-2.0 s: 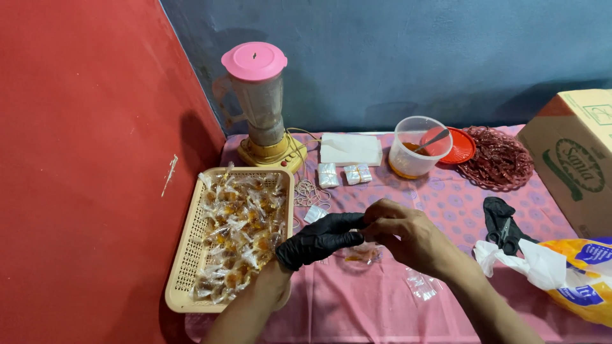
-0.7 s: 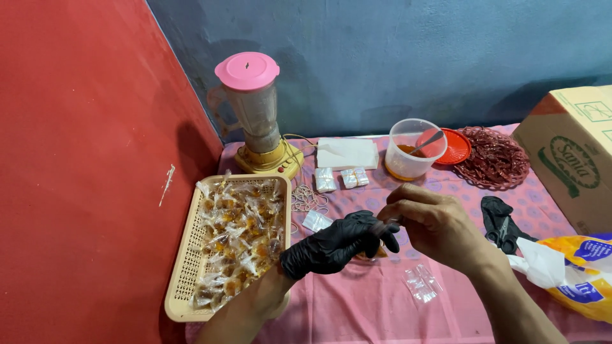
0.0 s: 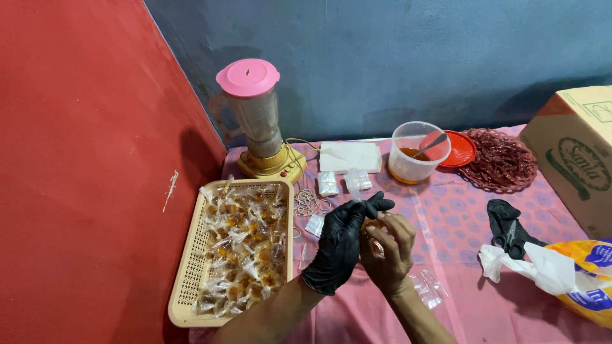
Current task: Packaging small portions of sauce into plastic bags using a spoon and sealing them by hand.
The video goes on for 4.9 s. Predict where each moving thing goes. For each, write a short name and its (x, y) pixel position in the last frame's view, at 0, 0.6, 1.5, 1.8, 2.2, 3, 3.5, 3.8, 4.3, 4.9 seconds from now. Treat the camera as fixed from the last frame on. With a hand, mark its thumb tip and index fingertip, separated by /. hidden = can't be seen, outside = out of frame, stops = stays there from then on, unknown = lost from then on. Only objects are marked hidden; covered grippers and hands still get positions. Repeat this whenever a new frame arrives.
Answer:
small clear plastic sauce bag: (368, 222) (367, 226) (369, 226) (366, 226) (364, 241) (379, 251) (390, 259) (386, 252) (373, 245) (371, 276)
left hand: (367, 209)/(378, 218) (366, 206)/(375, 218) (366, 209)/(379, 218) (366, 209)/(379, 216) (377, 247)/(379, 259) (382, 261)/(382, 267) (382, 252)/(378, 266) (368, 241)/(375, 235) (368, 240)/(369, 249) (369, 265)/(369, 268)
right hand: (363, 227)/(371, 229) (375, 233)/(390, 213) (373, 239)/(392, 215) (386, 221)/(390, 211) (386, 250)/(360, 239) (408, 266)/(411, 267) (407, 254)/(402, 255) (375, 251)/(371, 250) (370, 252)/(370, 256) (374, 268)/(376, 274)

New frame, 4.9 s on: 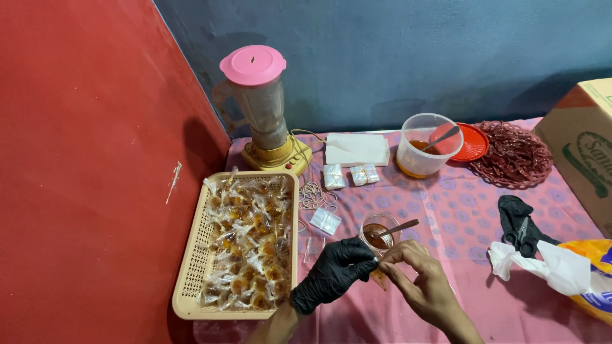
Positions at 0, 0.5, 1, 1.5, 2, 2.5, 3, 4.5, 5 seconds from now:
small clear plastic sauce bag: (379, 273) (378, 293) (371, 284) (371, 282) (373, 280) (367, 279) (355, 275) (218, 242) (245, 243)
left hand: (377, 262)/(377, 265) (378, 286)/(377, 275) (374, 267)/(375, 267) (377, 265)/(377, 262) (375, 267)/(375, 264) (363, 270)/(366, 273) (364, 273)/(362, 271) (211, 253)/(215, 239) (243, 244)/(246, 233)
right hand: (382, 265)/(384, 271) (377, 277)/(382, 280) (379, 277)/(379, 278) (380, 277)/(392, 252) (381, 266)/(377, 269) (372, 268)/(374, 272) (373, 266)/(370, 272) (240, 241)/(225, 236) (278, 243)/(260, 239)

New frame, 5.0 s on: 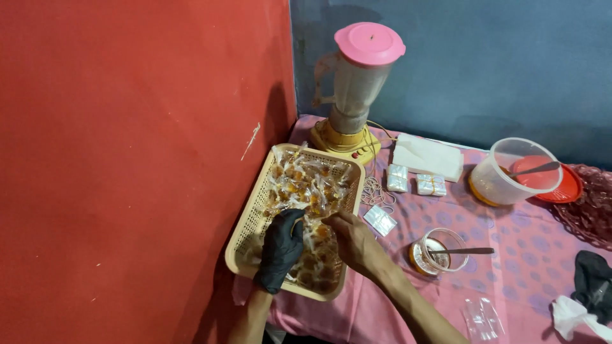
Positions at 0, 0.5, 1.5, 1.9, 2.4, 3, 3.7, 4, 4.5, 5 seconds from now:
small clear plastic sauce bag: (483, 319) (470, 311) (451, 309) (429, 282) (432, 283) (433, 293) (422, 291) (426, 277) (423, 295) (428, 287)
left hand: (301, 221)/(305, 210) (420, 282)/(424, 277) (432, 293)/(430, 277) (417, 270)/(417, 267) (402, 265)/(405, 263) (436, 292)/(435, 288) (420, 292)/(414, 279) (417, 283)/(414, 277) (418, 293)/(414, 278) (427, 289)/(416, 282)
right hand: (339, 230)/(322, 221) (477, 303)/(483, 291) (482, 300)/(443, 286) (452, 293)/(440, 288) (459, 296)/(453, 301) (440, 296)/(437, 302) (437, 293)/(432, 283) (433, 287)/(451, 277) (434, 293)/(432, 274) (435, 289)/(447, 272)

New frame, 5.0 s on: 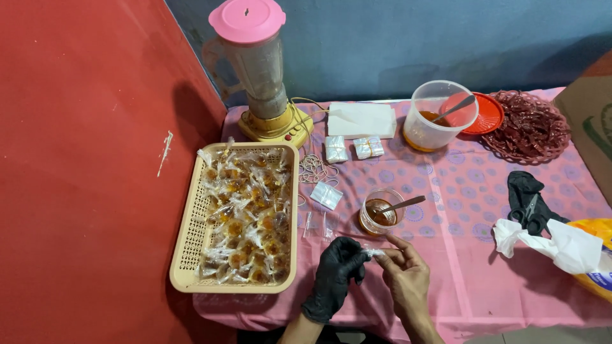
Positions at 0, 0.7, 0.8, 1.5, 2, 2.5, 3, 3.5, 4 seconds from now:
small clear plastic sauce bag: (373, 253) (372, 249) (374, 248) (370, 255) (374, 257) (367, 267) (375, 259) (380, 261) (373, 256)
left hand: (369, 256)/(359, 252) (369, 250)/(369, 251) (372, 249)/(372, 248) (364, 243)/(366, 239) (371, 262)/(372, 243) (364, 265)/(370, 240) (357, 257)/(369, 252) (365, 264)/(371, 242) (361, 247)/(366, 244)
right hand: (377, 254)/(387, 234) (378, 255)/(371, 252) (376, 254)/(372, 249) (372, 262)/(369, 259) (377, 261)/(376, 254) (371, 265)/(371, 262) (372, 261)/(369, 266) (371, 259)/(368, 265) (368, 260)/(361, 250)

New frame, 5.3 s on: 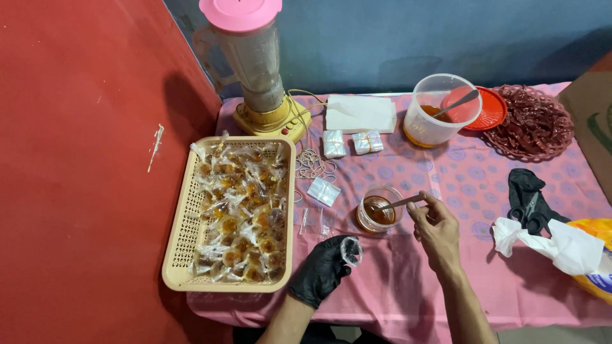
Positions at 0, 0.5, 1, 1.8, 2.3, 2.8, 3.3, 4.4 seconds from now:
small clear plastic sauce bag: (351, 252) (347, 240) (346, 232) (353, 220) (355, 218) (358, 220) (359, 219) (353, 213)
metal spoon: (398, 204) (387, 195) (397, 204) (416, 201) (424, 198) (404, 201) (394, 211) (395, 207)
left hand: (347, 248)/(354, 238) (335, 236)/(340, 223) (332, 228)/(337, 217) (345, 217)/(349, 207) (353, 222)/(356, 210) (353, 216)/(355, 210) (352, 217)/(355, 210) (356, 228)/(354, 206)
right hand: (410, 204)/(418, 197) (395, 194)/(392, 192) (415, 191)/(404, 196) (450, 189)/(439, 193) (459, 185)/(446, 189) (435, 187)/(422, 188) (414, 209)/(408, 205) (405, 212)/(406, 205)

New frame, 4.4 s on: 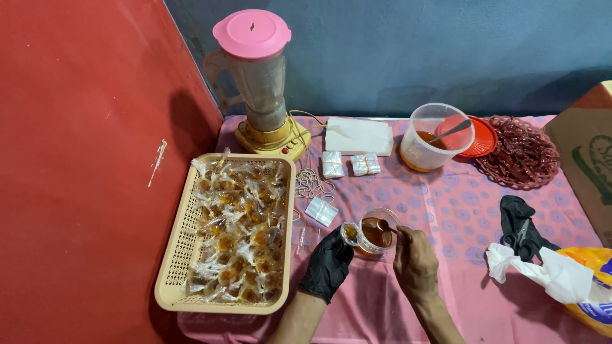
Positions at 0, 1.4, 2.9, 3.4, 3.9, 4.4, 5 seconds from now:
small clear plastic sauce bag: (350, 234) (349, 238) (352, 238) (352, 239) (351, 238) (350, 239) (374, 247)
metal spoon: (392, 230) (413, 231) (390, 243) (390, 244) (395, 239) (393, 232) (395, 234)
left hand: (352, 249)/(351, 227) (343, 235)/(344, 230) (350, 249)/(350, 230) (343, 236)/(345, 229) (344, 237)/(347, 229) (341, 237)/(345, 229) (369, 257)/(367, 239)
right hand: (402, 236)/(403, 229) (445, 224)/(435, 225) (417, 247)/(408, 242) (415, 248)/(407, 243) (431, 231)/(418, 231) (408, 228)/(410, 222) (384, 254)/(379, 249)

